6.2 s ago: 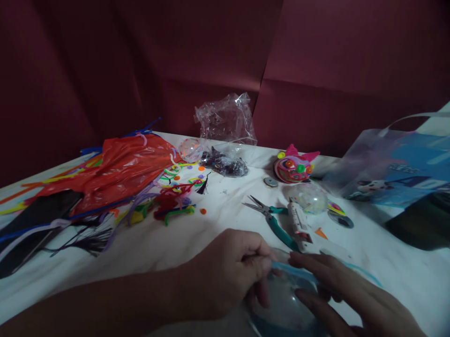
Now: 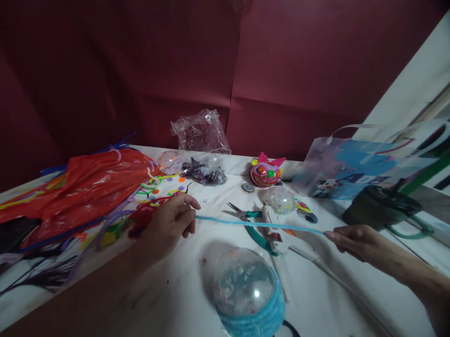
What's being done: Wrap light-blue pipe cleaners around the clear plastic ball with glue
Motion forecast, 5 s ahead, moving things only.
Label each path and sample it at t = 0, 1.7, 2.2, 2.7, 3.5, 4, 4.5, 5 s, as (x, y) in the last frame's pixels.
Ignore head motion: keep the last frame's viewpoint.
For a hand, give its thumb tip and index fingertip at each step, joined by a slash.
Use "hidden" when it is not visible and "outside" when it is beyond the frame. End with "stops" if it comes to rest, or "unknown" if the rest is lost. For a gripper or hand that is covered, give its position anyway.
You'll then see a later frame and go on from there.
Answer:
clear plastic ball with blue wrapping: (248, 293) (248, 293) (248, 293) (248, 293) (257, 291) (252, 278) (254, 272) (243, 262)
light-blue pipe cleaner: (260, 225) (324, 250) (305, 264) (302, 273) (305, 265) (302, 271) hidden hidden
left hand: (196, 211)/(197, 209) (241, 219)/(250, 220) (300, 276)/(303, 256) (283, 267)/(286, 276) (256, 320)/(273, 264) (250, 312)/(248, 236) (246, 325)/(248, 232) (239, 296)/(238, 223)

